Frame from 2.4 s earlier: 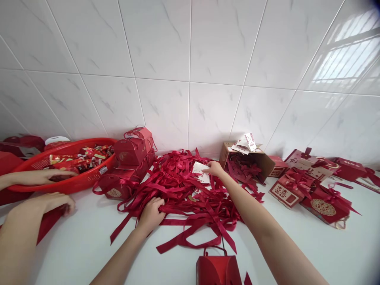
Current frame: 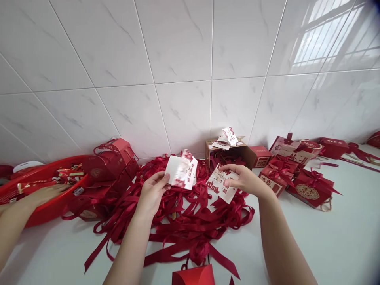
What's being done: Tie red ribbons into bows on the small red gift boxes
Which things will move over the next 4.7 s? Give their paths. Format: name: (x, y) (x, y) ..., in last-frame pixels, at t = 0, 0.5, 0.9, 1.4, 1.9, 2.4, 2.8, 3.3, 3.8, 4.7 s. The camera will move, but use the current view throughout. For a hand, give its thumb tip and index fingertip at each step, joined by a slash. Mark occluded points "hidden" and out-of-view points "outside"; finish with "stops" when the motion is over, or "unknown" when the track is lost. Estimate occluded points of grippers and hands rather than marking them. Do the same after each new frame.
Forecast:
white card with red print: (223, 184) (222, 180) (226, 175) (214, 171) hidden hidden hidden hidden hidden hidden
white card with red print: (181, 172) (202, 178) (220, 169) (217, 166) hidden hidden hidden hidden hidden hidden
white card with red print: (188, 158) (188, 158) (187, 176) (195, 172) (214, 170) (214, 173) (218, 172) (209, 181) (205, 186) hidden
white card with red print: hidden hidden hidden hidden (181, 170) (182, 164) (164, 158) (197, 170) (201, 170) (217, 138)
left hand: (173, 176)/(172, 175) (193, 176)/(195, 177) (187, 177)/(184, 175) (186, 168)/(187, 169) (177, 182)/(182, 176) (179, 176)/(182, 167) (155, 162)/(153, 157) (184, 178)/(186, 184) (180, 174)/(182, 179) (159, 186)/(155, 181)
right hand: (219, 182)/(217, 171) (220, 168)/(218, 165) (228, 167)/(227, 156) (215, 170)/(213, 167) (224, 166)/(222, 153) (224, 168)/(221, 155) (229, 167)/(225, 154) (217, 165)/(213, 165) (213, 166)/(216, 159) (221, 140)/(218, 135)

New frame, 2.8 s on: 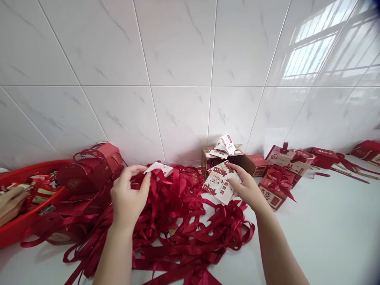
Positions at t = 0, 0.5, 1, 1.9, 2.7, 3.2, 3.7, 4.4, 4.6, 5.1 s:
bunch of red ribbons: (166, 214) (166, 214) (166, 214) (166, 214) (150, 194) hidden (210, 193) (214, 219) (221, 222) (218, 247)
white card with red print: (218, 185) (211, 198) (207, 205) hidden hidden hidden hidden hidden hidden hidden
white card with red print: (159, 169) (196, 184) (201, 184) (216, 146) (227, 157) stops
left hand: (148, 174)/(145, 167) (181, 194)/(184, 203) (177, 189)/(179, 196) (151, 202)/(147, 194) unknown
right hand: (230, 180)/(225, 164) (219, 178)/(214, 178) (215, 180)/(216, 171) (221, 148)/(217, 143) (246, 146)/(236, 142) unknown

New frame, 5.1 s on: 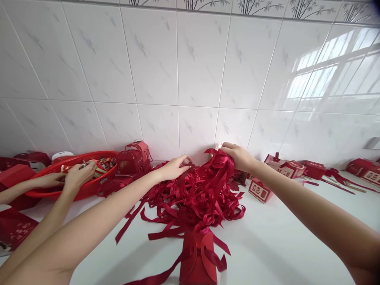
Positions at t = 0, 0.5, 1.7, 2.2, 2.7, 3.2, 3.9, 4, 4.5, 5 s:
bunch of red ribbons: (216, 179) (217, 184) (208, 186) (195, 194) (196, 200) (201, 205) stops
left hand: (190, 167)/(193, 163) (192, 151)/(197, 153) (194, 170)/(188, 167) (186, 164)/(188, 164) (180, 165)/(182, 165) (204, 178)/(202, 176) (218, 163)/(215, 161) (223, 172)/(218, 154) (215, 161)/(215, 152) (209, 213)/(215, 188)
right hand: (223, 158)/(219, 159) (225, 161)/(216, 155) (225, 172)/(215, 165) (206, 161)/(202, 152) (213, 158)/(210, 159) (217, 161)/(218, 162) (213, 172)/(215, 170) (214, 169)/(216, 168) (211, 171)/(211, 167) (231, 170)/(229, 171)

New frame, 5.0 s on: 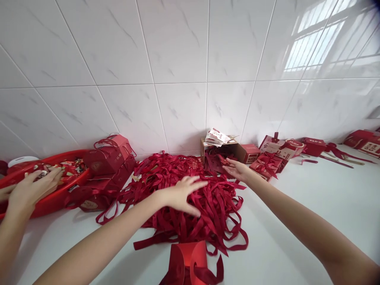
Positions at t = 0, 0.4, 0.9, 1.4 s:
bunch of red ribbons: (193, 204) (191, 199) (176, 150) (205, 130)
left hand: (199, 219)/(206, 185) (190, 202)/(191, 200) (188, 122)/(187, 122) (168, 129)/(163, 114)
right hand: (225, 160)/(222, 161) (215, 169)/(216, 167) (171, 154)/(168, 140) (201, 106)/(200, 98)

